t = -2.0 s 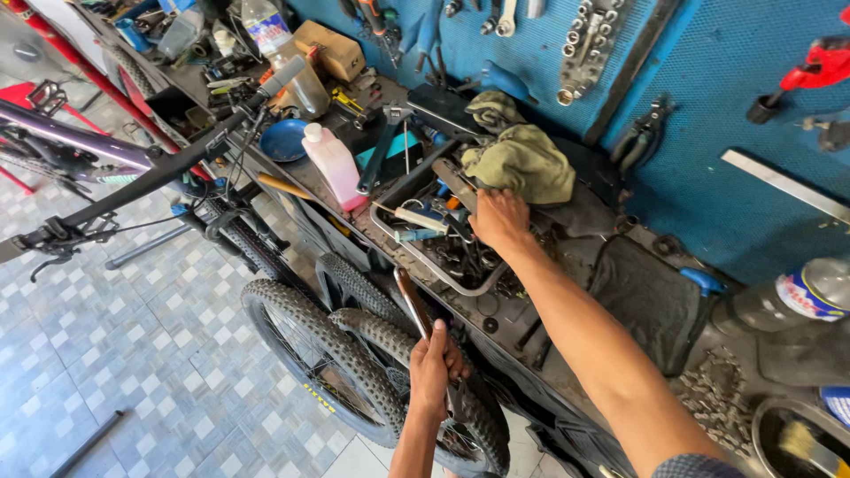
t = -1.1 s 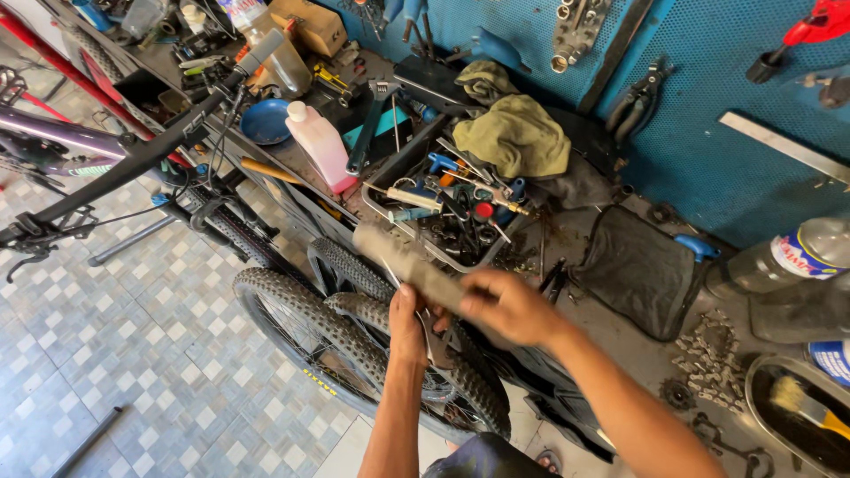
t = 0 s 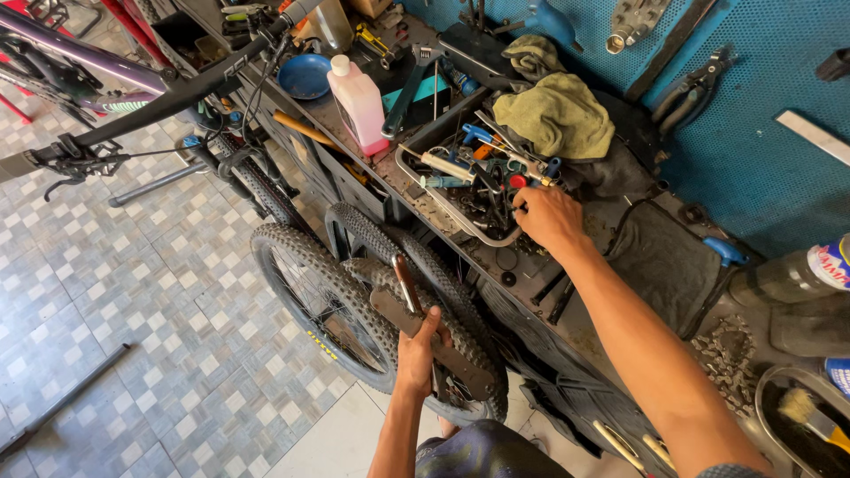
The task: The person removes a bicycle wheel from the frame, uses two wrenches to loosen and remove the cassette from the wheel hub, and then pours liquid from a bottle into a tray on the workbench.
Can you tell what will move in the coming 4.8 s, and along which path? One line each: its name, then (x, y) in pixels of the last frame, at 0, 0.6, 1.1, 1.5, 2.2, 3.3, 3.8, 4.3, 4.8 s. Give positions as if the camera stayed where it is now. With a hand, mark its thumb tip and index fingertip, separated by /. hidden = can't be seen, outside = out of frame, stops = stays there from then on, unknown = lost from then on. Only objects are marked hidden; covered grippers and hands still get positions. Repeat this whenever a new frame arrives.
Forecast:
adjustable wrench with orange handle: (416, 316) (411, 338) outside outside (281, 365) outside outside outside outside
flat steel chain whip: (428, 339) (425, 362) outside outside (292, 368) outside outside outside outside
small cassette lockring socket: (521, 207) (542, 223) hidden hidden hidden hidden hidden hidden outside
Maxxis rear wheel with cassette: (428, 340) (428, 340) (413, 367) (405, 374) (375, 400) outside outside outside outside
Maxxis front wheel with disc rotor: (327, 308) (327, 308) (327, 308) (327, 308) (282, 344) (339, 396) stops
left hand: (434, 307)/(438, 327) (426, 328)/(432, 351) (356, 463)/outside outside (311, 362)/(284, 375) outside outside outside outside
right hand: (514, 216)/(518, 202) (552, 213)/(559, 201) (430, 349)/(441, 321) (411, 380)/(431, 331) (419, 465)/(437, 423) outside outside outside outside

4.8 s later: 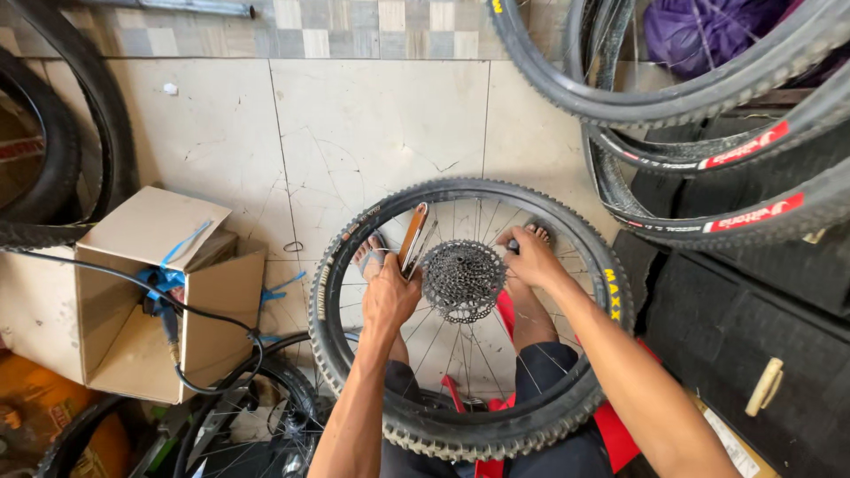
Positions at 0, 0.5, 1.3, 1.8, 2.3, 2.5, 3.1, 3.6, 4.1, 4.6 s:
adjustable wrench with orange handle: (406, 252) (406, 253) (414, 252) (418, 249) (418, 249) (425, 254) (479, 272) (461, 271) (468, 249) (556, 251)
flat steel chain whip: (413, 263) (412, 261) (420, 261) (423, 260) (425, 258) (428, 262) (471, 289) (471, 306) (439, 316) (424, 254)
small cassette lockring socket: (513, 246) (481, 253) (477, 258) (478, 257) (476, 261) hidden hidden hidden hidden (474, 248)
left hand: (419, 270)/(401, 268) (412, 272)/(398, 266) (423, 270)/(407, 269) (425, 269)/(409, 268) (430, 266)/(413, 266) (442, 261)/(429, 264) (497, 289)/(481, 287) (481, 277)/(494, 281) (473, 290)/(465, 290) (435, 268)/(439, 244)
right hand: (507, 255)/(505, 241) (482, 250)/(475, 249) (477, 258)/(465, 250) (478, 259)/(469, 250) (476, 265)/(467, 252) (474, 252)/(478, 231) (502, 295)/(504, 305) (503, 281)/(487, 265) (486, 238)/(445, 220) (578, 263)/(574, 245)

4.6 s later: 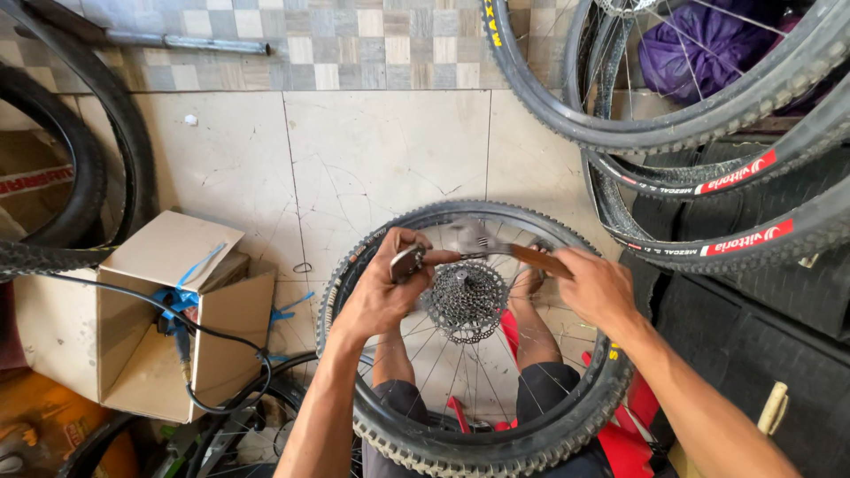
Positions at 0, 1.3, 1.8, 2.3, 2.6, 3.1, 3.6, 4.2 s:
adjustable wrench with orange handle: (538, 262) (499, 276) (494, 274) stops
flat steel chain whip: (414, 260) (425, 294) (427, 293) (428, 287) (424, 292) (414, 292) stops
left hand: (425, 273)/(428, 251) (441, 290)/(426, 276) (441, 288)/(427, 279) (442, 278)/(431, 268) (443, 276)/(433, 266) (441, 280)/(437, 265) (461, 280)/(457, 259) (465, 267)/(462, 260)
right hand: (559, 271)/(554, 254) (481, 290)/(483, 288) (479, 289)/(482, 290) (481, 287)/(486, 288) (486, 286)/(491, 288) (487, 285)/(490, 283) (488, 281)/(489, 277) (490, 277)/(497, 276)

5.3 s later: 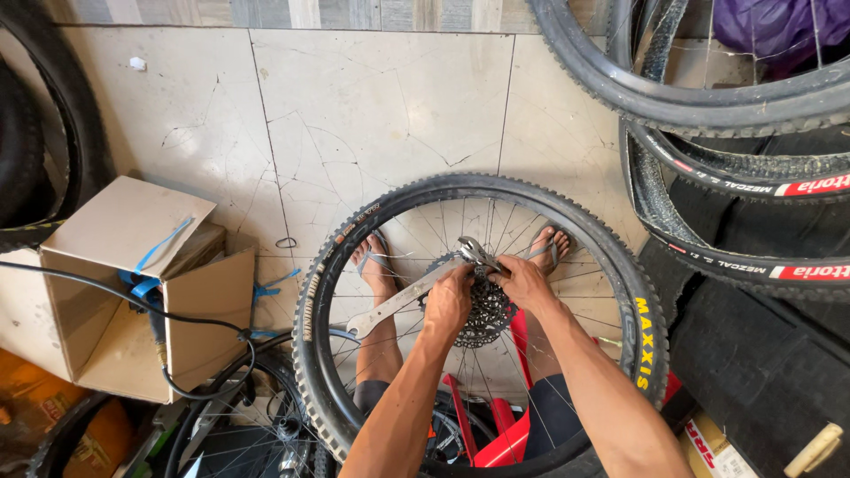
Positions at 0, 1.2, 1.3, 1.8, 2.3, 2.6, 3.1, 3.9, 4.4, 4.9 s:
adjustable wrench with orange handle: (498, 268) (536, 286) (534, 284) (522, 290) (511, 288) (515, 288) (512, 285) (517, 280) (510, 267) (513, 263)
flat steel chain whip: (405, 295) (407, 294) (405, 294) (406, 294) (407, 294) (408, 293) (407, 290) (401, 289) stops
small cassette lockring socket: hidden hidden hidden hidden (474, 271) (475, 270) (474, 266) (468, 260) (460, 252) (465, 253)
left hand: (469, 278)/(472, 265) (442, 299)/(471, 270) (441, 297)/(472, 269) (445, 297)/(472, 267) (445, 296)/(472, 265) (446, 297)/(473, 266) (445, 305)/(469, 263) (396, 312)/(374, 308) (382, 299)/(366, 304) (386, 303)/(369, 302)
right hand: (490, 275)/(498, 269) (519, 289)/(532, 274) (515, 283)/(527, 266) (505, 279)/(511, 295) (483, 278)/(495, 300) (486, 275)/(493, 300) (481, 269)/(498, 297) (549, 299)/(559, 291) (535, 277)/(549, 274) (542, 266)/(550, 256)

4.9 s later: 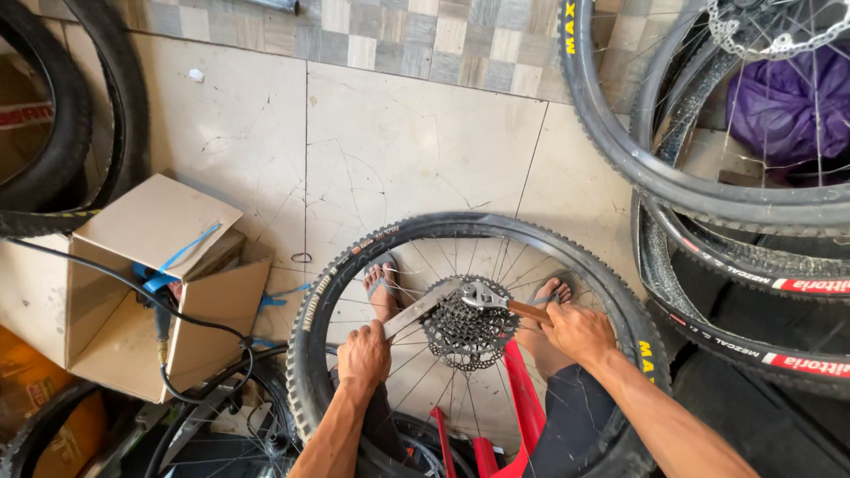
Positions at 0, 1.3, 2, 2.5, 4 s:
adjustable wrench with orange handle: (518, 308) (490, 255) (399, 293) (461, 362) (550, 266)
flat steel chain whip: (405, 316) (391, 303) (376, 317) (389, 304) outside
small cassette lockring socket: (471, 292) (470, 274) (441, 278) hidden outside
Maxxis rear wheel with cassette: (475, 361) (475, 361) (475, 361) (475, 361) (405, 225)
left hand: (391, 334)/(375, 330) (375, 320)/(369, 321) (375, 326)/(369, 313) (375, 333)/(365, 330) (371, 262)/(337, 253)
right hand: (545, 314)/(553, 306) (497, 218)/(506, 212) (329, 310)/(360, 305) (446, 448)/(463, 435) (455, 275)/(464, 261)

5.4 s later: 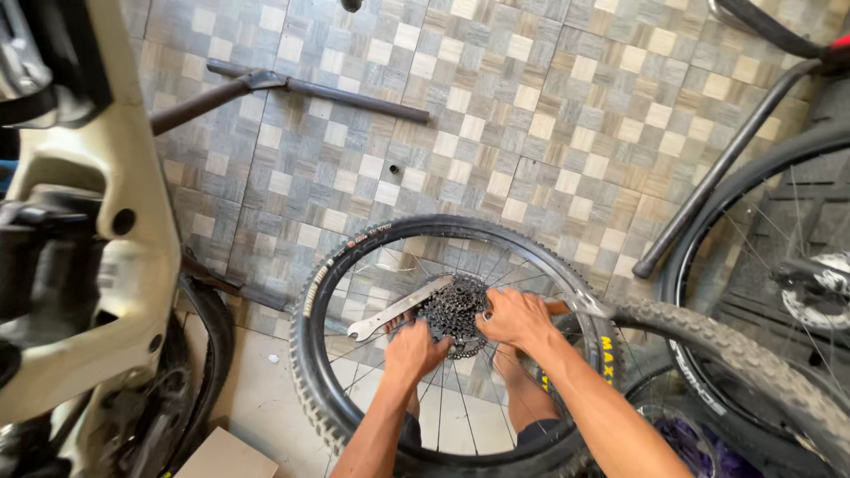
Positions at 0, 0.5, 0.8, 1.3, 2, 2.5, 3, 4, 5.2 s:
adjustable wrench with orange handle: (555, 307) (483, 243) (467, 210) (498, 214) (534, 277) (548, 314) (516, 356) (480, 351) (486, 351)
flat steel chain whip: (401, 307) (401, 307) (401, 307) (401, 307) (401, 307) (401, 307) (412, 325) (408, 327) (411, 320)
small cassette lockring socket: (394, 170) (394, 170) (394, 170) (410, 155) (464, 267) (470, 284) (484, 303) (477, 295) (475, 293)
Maxxis rear wheel with cassette: (454, 352) (471, 342) (470, 349) (483, 334) (475, 338) stops
left hand: (449, 340)/(423, 334) (476, 197)/(479, 208) (456, 183)/(459, 193) (414, 172)/(419, 154) (468, 275)/(469, 260) (476, 287)/(466, 285) (480, 295)/(444, 281) (450, 315)/(469, 287) (440, 311)/(475, 289)
right hand: (480, 317)/(494, 310) (476, 265)/(473, 263) (468, 227)/(467, 191) (490, 221)/(500, 226) (529, 282)/(537, 279) (541, 319)/(546, 322) (513, 365)/(511, 363) (477, 345)/(473, 345) (469, 351)/(474, 353)

